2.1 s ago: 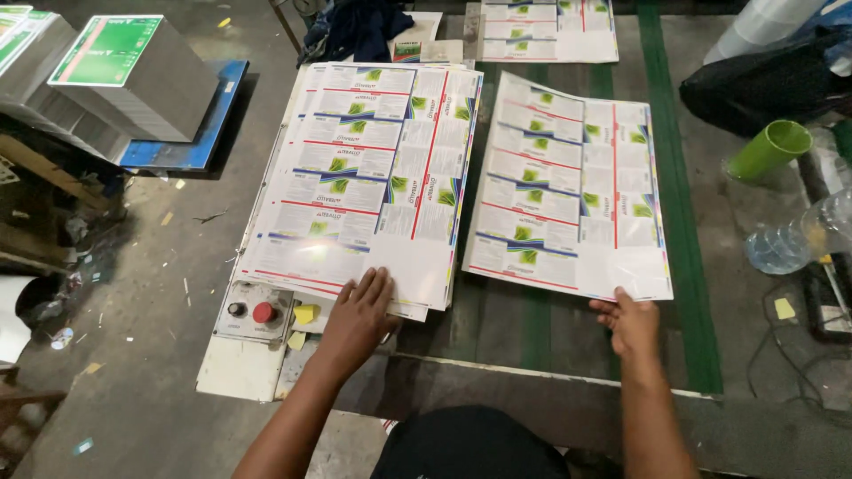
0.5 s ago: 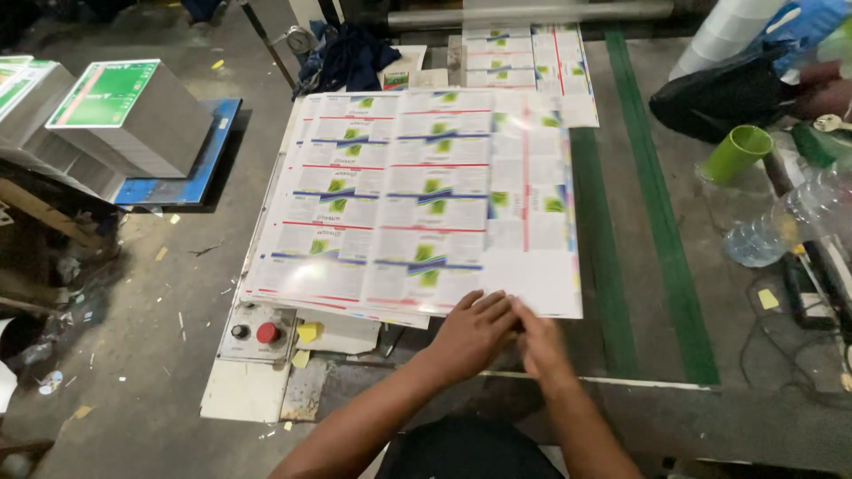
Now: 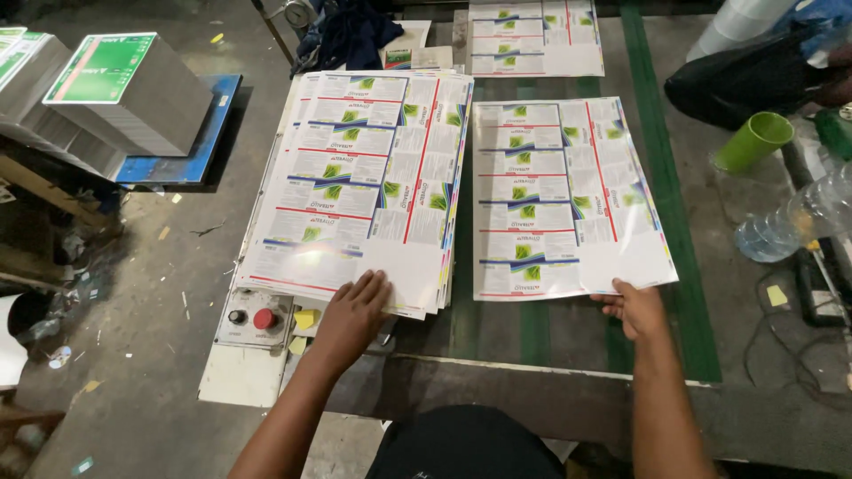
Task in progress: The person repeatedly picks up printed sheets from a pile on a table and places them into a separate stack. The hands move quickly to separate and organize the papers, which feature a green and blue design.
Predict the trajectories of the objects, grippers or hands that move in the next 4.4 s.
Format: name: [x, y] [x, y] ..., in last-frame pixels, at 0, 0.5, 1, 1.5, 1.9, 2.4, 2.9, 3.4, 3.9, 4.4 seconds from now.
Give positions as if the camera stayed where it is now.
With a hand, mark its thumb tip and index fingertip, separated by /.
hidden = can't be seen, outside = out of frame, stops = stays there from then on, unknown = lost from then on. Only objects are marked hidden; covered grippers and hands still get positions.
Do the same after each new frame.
printed label sheet: [566, 194] [544, 111] [519, 72] [519, 72] [519, 72] [519, 72] [519, 72] hidden hidden hidden
printed label sheet: [366, 186] [395, 140] [381, 151] [338, 217] [448, 208] [563, 163] [545, 99] [522, 44] stops
printed label sheet: hidden hidden hidden hidden [268, 235] [363, 182] [369, 177] [384, 176] [389, 216] [539, 198]
left hand: [388, 317]/[385, 283] [376, 307]/[380, 292] [350, 249]/[349, 242] [439, 307]/[438, 299] [448, 321]/[442, 294] [390, 319]/[379, 282] [381, 314]/[384, 301] [405, 298]/[410, 275] [457, 350]/[460, 321] [379, 299]/[337, 260]
right hand: [614, 279]/[611, 269] [575, 190]/[569, 190] [551, 262]/[545, 251] [493, 317]/[483, 297] [549, 291]/[550, 279] [624, 247]/[628, 239] [585, 170]/[586, 167] [522, 272]/[515, 263] [538, 310]/[536, 302] [636, 309]/[640, 301]

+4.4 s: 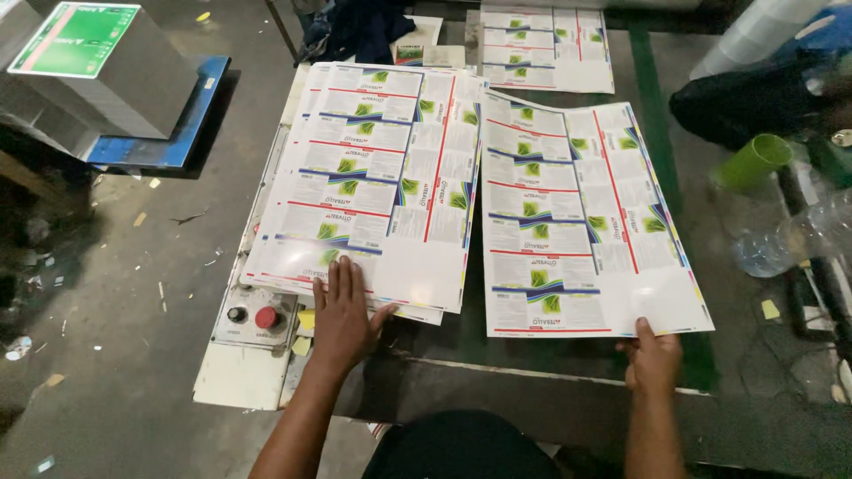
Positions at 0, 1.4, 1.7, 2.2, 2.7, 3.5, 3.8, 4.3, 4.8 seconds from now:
printed label sheet: [586, 216] outside outside outside outside hidden hidden hidden hidden
printed label sheet: [373, 180] [468, 73] outside [572, 156] [577, 119] [586, 60] stops
printed label sheet: hidden hidden hidden [376, 174] [376, 174] [404, 177] [412, 181] [504, 225] [579, 172]
left hand: [394, 305]/[351, 263] [356, 272]/[351, 258] [459, 268]/[464, 249] [448, 296]/[438, 264] [414, 316]/[412, 283] [420, 301]/[386, 295] [422, 285]/[415, 279] [475, 340]/[473, 309] [382, 319]/[390, 296]
right hand: [642, 318]/[645, 310] [585, 131]/[591, 131] [516, 241]/[511, 229] [596, 270]/[597, 263] [599, 207]/[599, 202] [580, 276]/[575, 265] [545, 315]/[540, 294] [579, 311]/[577, 300] [630, 263]/[636, 256]

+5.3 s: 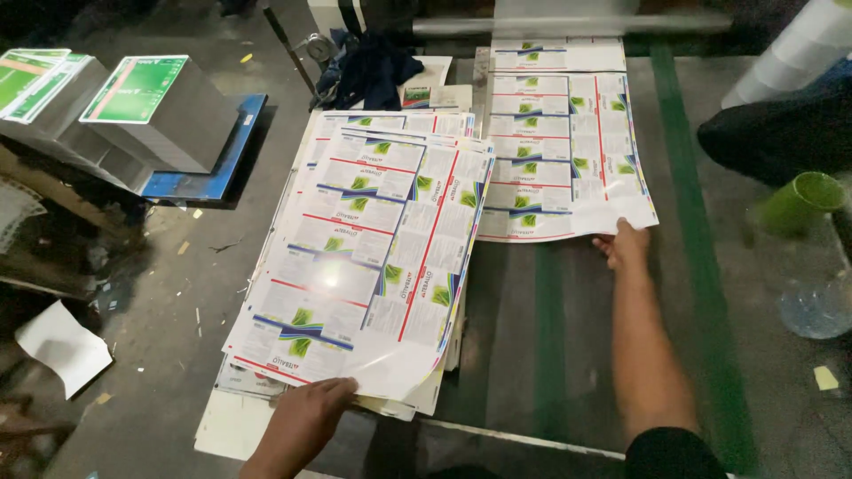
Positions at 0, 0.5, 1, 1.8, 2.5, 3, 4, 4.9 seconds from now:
printed label sheet: [562, 156] [498, 141] [498, 141] [498, 141] [498, 141] hidden hidden hidden
printed label sheet: [366, 259] [297, 307] [334, 379] [541, 242] [520, 180] [520, 180] [520, 180] hidden
printed label sheet: hidden hidden [293, 279] [363, 255] [381, 239] [448, 282] [565, 216] [563, 79]
printed label sheet: hidden hidden hidden hidden hidden [306, 272] [357, 272] [354, 337]
left hand: [345, 402]/[352, 384] [359, 369]/[360, 358] [466, 444]/[478, 409] [367, 403]/[377, 378] [323, 349]/[322, 340] [486, 462]/[497, 426] [365, 402]/[366, 392] [458, 406]/[456, 392]
right hand: [621, 218]/[621, 215] [540, 316]/[539, 301] [541, 389]/[532, 383] [616, 307]/[616, 300] [584, 291]/[588, 278] [532, 399]/[523, 391] [622, 301]/[621, 294] [521, 381]/[507, 361]

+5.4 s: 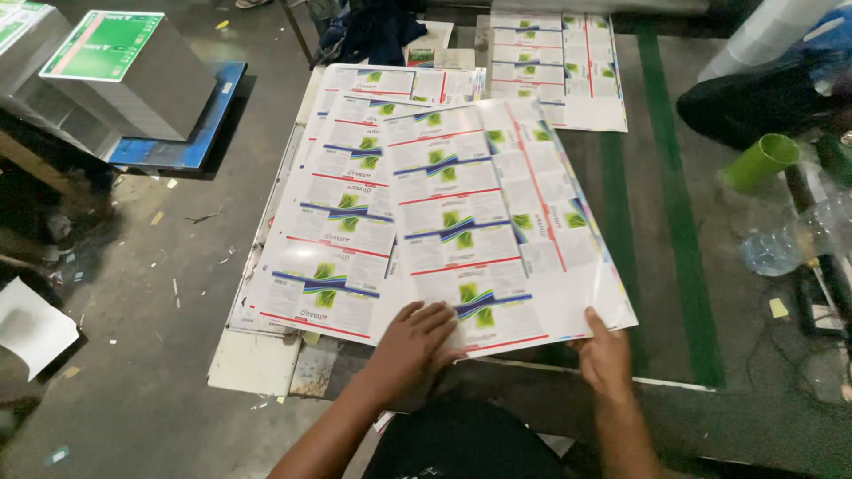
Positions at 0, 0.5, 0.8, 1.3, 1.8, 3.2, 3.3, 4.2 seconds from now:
printed label sheet: [499, 226] [568, 198] [563, 156] [569, 93] outside outside outside hidden
printed label sheet: [339, 213] [339, 213] [410, 179] [426, 175] [438, 149] [558, 136] [557, 133] outside
printed label sheet: hidden hidden hidden hidden hidden [399, 179] [403, 186] [457, 217]
left hand: [461, 356]/[455, 327] [409, 348]/[410, 320] [408, 344]/[409, 328] [402, 356]/[404, 334] [378, 291]/[380, 280] [395, 330]/[394, 318] [394, 330]/[390, 320] [505, 357]/[507, 342]
right hand: [590, 311]/[587, 302] [633, 287]/[639, 279] [617, 249]/[619, 243] [602, 174]/[604, 172] [548, 242]/[544, 231] [607, 212]/[608, 207] [608, 210]/[608, 209] [520, 338]/[507, 325]

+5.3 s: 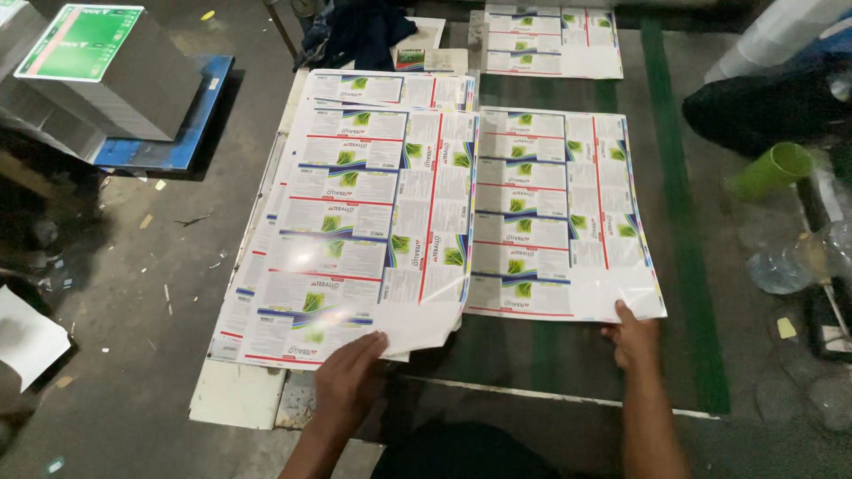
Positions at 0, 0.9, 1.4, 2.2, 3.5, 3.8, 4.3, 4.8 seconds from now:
printed label sheet: [559, 213] [555, 87] [573, 47] [573, 47] hidden hidden hidden hidden
printed label sheet: [366, 233] [358, 220] [367, 199] [591, 212] [534, 87] stops
printed label sheet: hidden hidden hidden [385, 222] [472, 286] [544, 320] [562, 237] [565, 148]
printed label sheet: hidden hidden hidden hidden [288, 247] [288, 247] [336, 237] [371, 244]
left hand: [381, 366]/[386, 339] [355, 359]/[353, 345] [411, 312]/[407, 294] [431, 366]/[418, 321] [485, 387]/[485, 358] [400, 353]/[376, 298] [378, 388]/[382, 342] [373, 382]/[374, 362]
right hand: [619, 303]/[625, 296] [598, 166]/[605, 161] [526, 297]/[522, 281] [625, 298]/[621, 290] [550, 354]/[545, 345] [616, 402]/[615, 393] [612, 315]/[612, 307] [589, 207]/[586, 204]

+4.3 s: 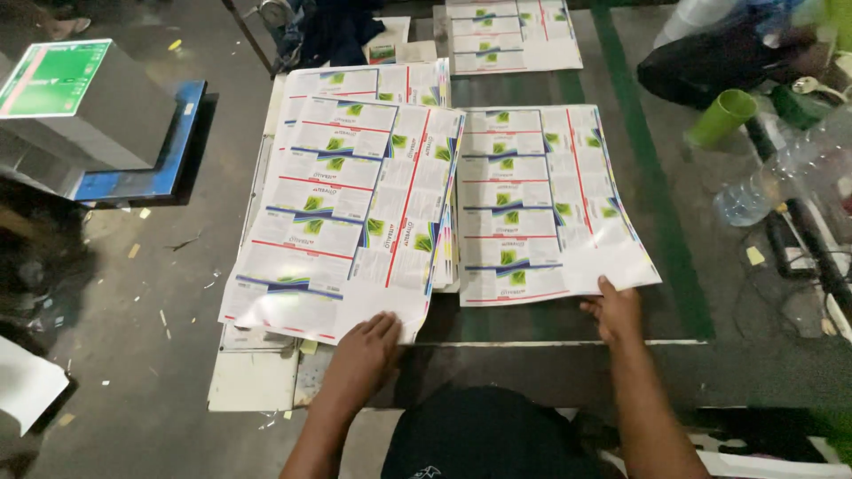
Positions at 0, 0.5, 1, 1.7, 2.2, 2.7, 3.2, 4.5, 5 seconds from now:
printed label sheet: [546, 200] [538, 129] [556, 64] [556, 64] [556, 64] [556, 64] [556, 64] hidden hidden
printed label sheet: [349, 216] [385, 212] [429, 218] [540, 233] [555, 195] [535, 127] [544, 4] stops
printed label sheet: hidden hidden hidden [365, 185] [365, 185] [379, 180] [417, 191] [542, 170] [535, 119]
left hand: [397, 361]/[396, 318] [392, 352]/[391, 333] [471, 326]/[468, 315] [453, 301]/[439, 271] [413, 303]/[416, 279] [420, 299]/[418, 289] [477, 300]/[480, 281] [420, 305]/[421, 282] [426, 291]/[419, 284]
right hand: [601, 278]/[600, 271] [567, 186]/[564, 184] [521, 303]/[510, 291] [638, 324]/[638, 309] [642, 282]/[646, 269] [609, 184]/[611, 177] [540, 293]/[530, 284] [609, 249]/[602, 246] [586, 194]/[586, 191]

